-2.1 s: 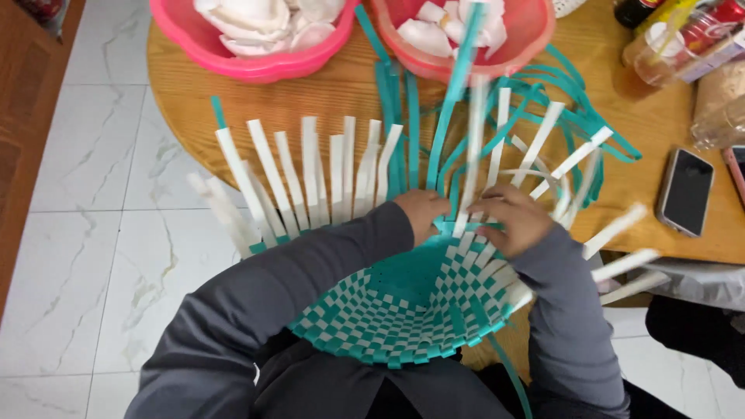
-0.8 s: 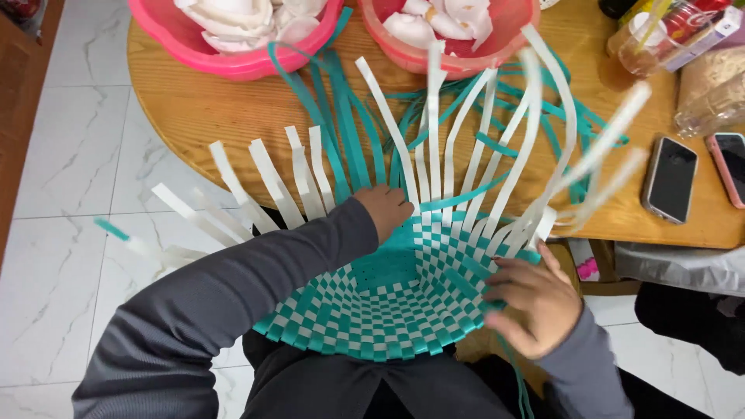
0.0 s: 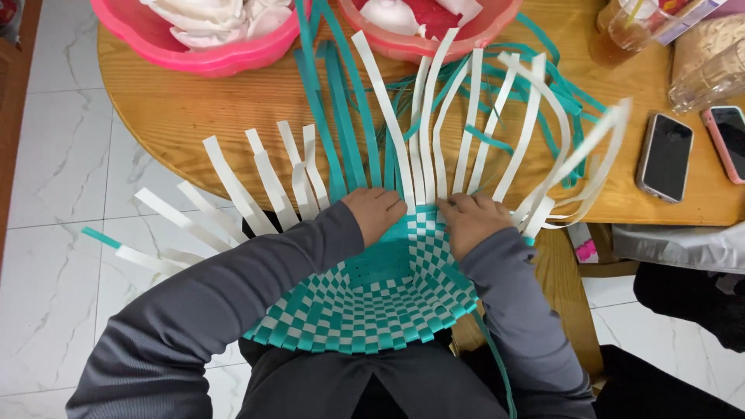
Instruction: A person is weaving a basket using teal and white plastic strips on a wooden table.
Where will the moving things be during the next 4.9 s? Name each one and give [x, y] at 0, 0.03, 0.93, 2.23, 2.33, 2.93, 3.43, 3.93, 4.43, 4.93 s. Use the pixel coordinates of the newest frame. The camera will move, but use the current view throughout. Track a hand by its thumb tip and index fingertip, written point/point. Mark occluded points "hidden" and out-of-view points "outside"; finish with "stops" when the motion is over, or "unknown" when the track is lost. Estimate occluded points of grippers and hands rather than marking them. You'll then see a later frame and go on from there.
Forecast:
left hand: [399, 216]/[399, 209] [401, 218]/[400, 208] [427, 210]/[425, 197] [430, 209]/[424, 206] [431, 209]/[423, 206] [428, 210]/[419, 209] [430, 205]/[422, 206] [432, 206]/[420, 207] [419, 223]/[427, 203] [428, 222]/[440, 203]
right hand: [449, 224]/[441, 205] [449, 224]/[440, 205] [445, 189]/[445, 188] [456, 185]/[446, 178] [440, 180]/[433, 167] [444, 195]/[442, 162] [446, 197]/[446, 195] [449, 217]/[440, 206] [445, 208]/[442, 208] [455, 199]/[454, 188]

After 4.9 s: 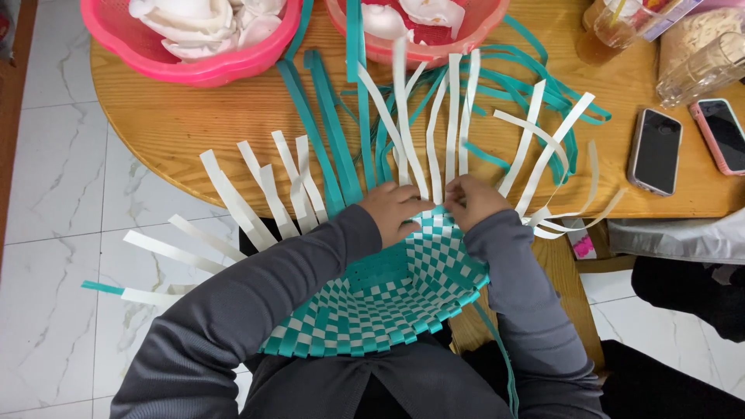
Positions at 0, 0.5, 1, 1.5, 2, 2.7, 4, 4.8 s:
teal and white woven basket: [380, 285] [383, 285] [387, 287] [386, 287] [389, 288] [393, 289] stops
left hand: [424, 225]/[435, 206] [422, 217]/[435, 202] [426, 224]/[442, 199] [425, 226]/[439, 199] [428, 204]/[432, 200] [450, 212]/[441, 205] [437, 198]/[437, 204] [437, 200]/[435, 202]
right hand: [450, 202]/[449, 191] [466, 205]/[457, 195] [473, 200]/[473, 181] [472, 189]/[485, 171] [461, 192]/[467, 190] [464, 205]/[454, 215] [462, 225]/[452, 223] [482, 247]/[454, 270]

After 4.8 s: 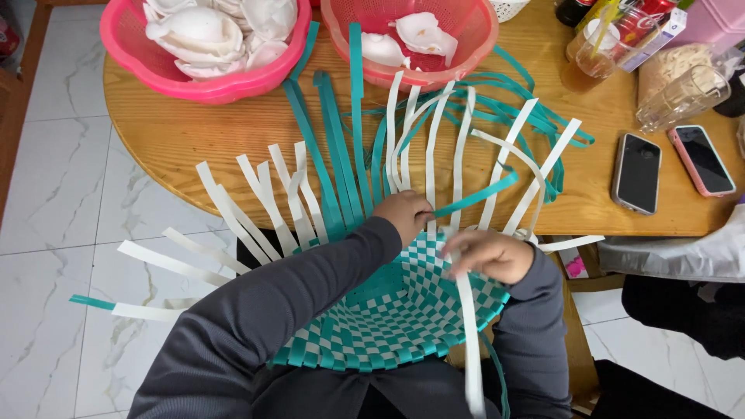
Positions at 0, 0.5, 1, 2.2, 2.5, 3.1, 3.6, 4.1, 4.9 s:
teal and white woven basket: [395, 299] [387, 299] [382, 302] [397, 302] [388, 303] [382, 302] [383, 302] [371, 296] [350, 296]
left hand: [433, 212]/[431, 214] [427, 223]/[436, 209] [430, 234]/[431, 236] [454, 217]/[461, 210] [445, 215]/[453, 202] [437, 205]/[438, 204] [435, 211]/[434, 204] [422, 211]/[414, 207] [412, 231]/[412, 219]
right hand: [476, 256]/[449, 278] [455, 220]/[451, 215] [452, 223]/[448, 221] [465, 228]/[475, 250] [441, 240]/[449, 237] [445, 251]/[455, 238] [541, 222]/[534, 232] [460, 281]/[455, 244] [463, 261]/[489, 236]

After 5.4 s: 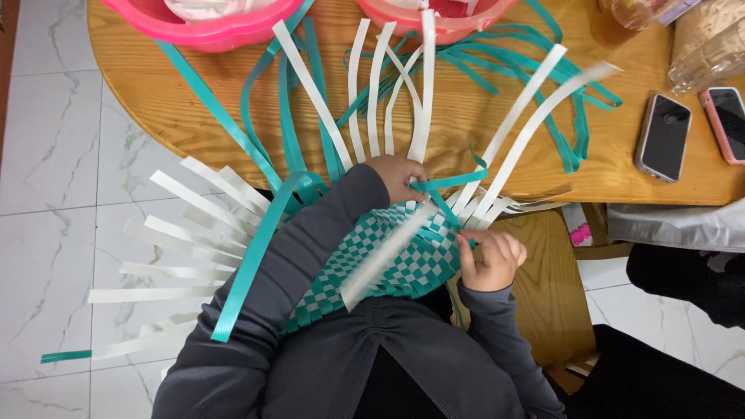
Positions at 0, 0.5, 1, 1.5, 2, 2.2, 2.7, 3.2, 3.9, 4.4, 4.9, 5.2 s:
teal and white woven basket: [355, 258] [362, 256] [349, 257] [351, 255] [356, 253] [354, 252] [352, 254] [353, 254] [353, 257] [346, 259] [338, 256] [346, 254]
left hand: [424, 197]/[423, 187] [420, 195]/[426, 176] [415, 205]/[405, 202] [406, 190]/[415, 181] [404, 191]/[408, 184] [411, 181]/[405, 184] [409, 189]/[409, 186] [410, 197]/[409, 193] [414, 221]/[410, 214] [412, 225]/[431, 193] [378, 237]/[365, 238] [418, 201]/[403, 159]
right hand: [459, 233]/[462, 236] [466, 231]/[478, 226] [458, 199]/[465, 197] [462, 209]/[466, 208] [468, 205]/[459, 204] [459, 210]/[441, 196] [446, 209]/[447, 208] [472, 213]/[479, 217] [461, 233]/[490, 226] [416, 249]/[422, 219] [409, 253]/[382, 249] [435, 208]/[437, 196]

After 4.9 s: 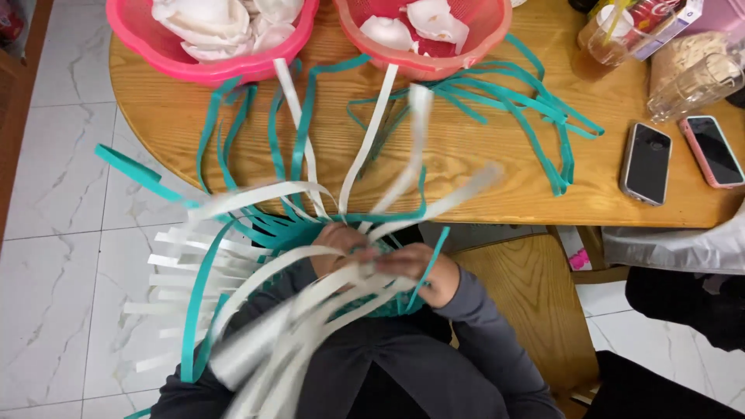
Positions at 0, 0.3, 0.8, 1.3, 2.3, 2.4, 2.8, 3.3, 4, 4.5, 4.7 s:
teal and white woven basket: [335, 275] [344, 275] [351, 276] [349, 275] [350, 273] stops
left hand: [374, 257]/[362, 258] [413, 222]/[398, 182] [420, 220]/[415, 216] [425, 230]/[425, 226] [431, 213]/[419, 215] [431, 209]/[419, 210] [432, 221]/[422, 220] [437, 250]/[439, 225] [436, 221]/[414, 229] [449, 228]/[420, 230] [446, 227]/[419, 231]
right hand: [404, 272]/[377, 267] [431, 230]/[433, 218] [442, 233]/[446, 219] [433, 229]/[440, 218] [441, 233]/[444, 221] [442, 237]/[445, 220] [429, 234]/[431, 223] [454, 234]/[460, 218] [446, 244]/[458, 232] [449, 240]/[454, 225] [447, 237]/[451, 226]

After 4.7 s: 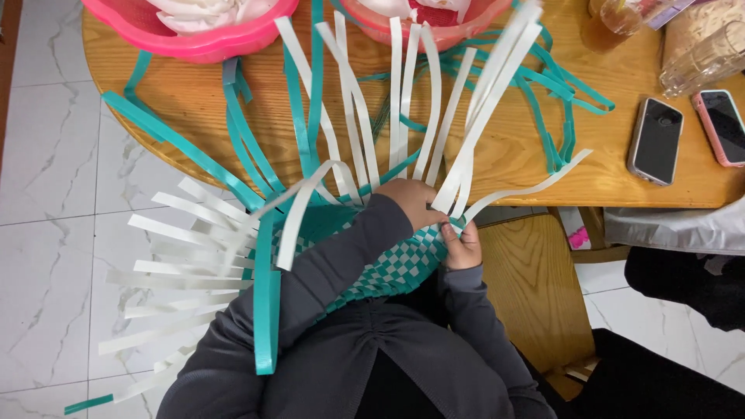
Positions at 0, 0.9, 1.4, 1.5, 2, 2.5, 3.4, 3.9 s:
right hand: [448, 222]/[452, 210] [454, 216]/[446, 218] [481, 228]/[460, 218] [471, 226]/[464, 219] [442, 233]/[452, 229] [465, 227]/[468, 221] [465, 245]/[478, 245] [477, 233]/[475, 245]

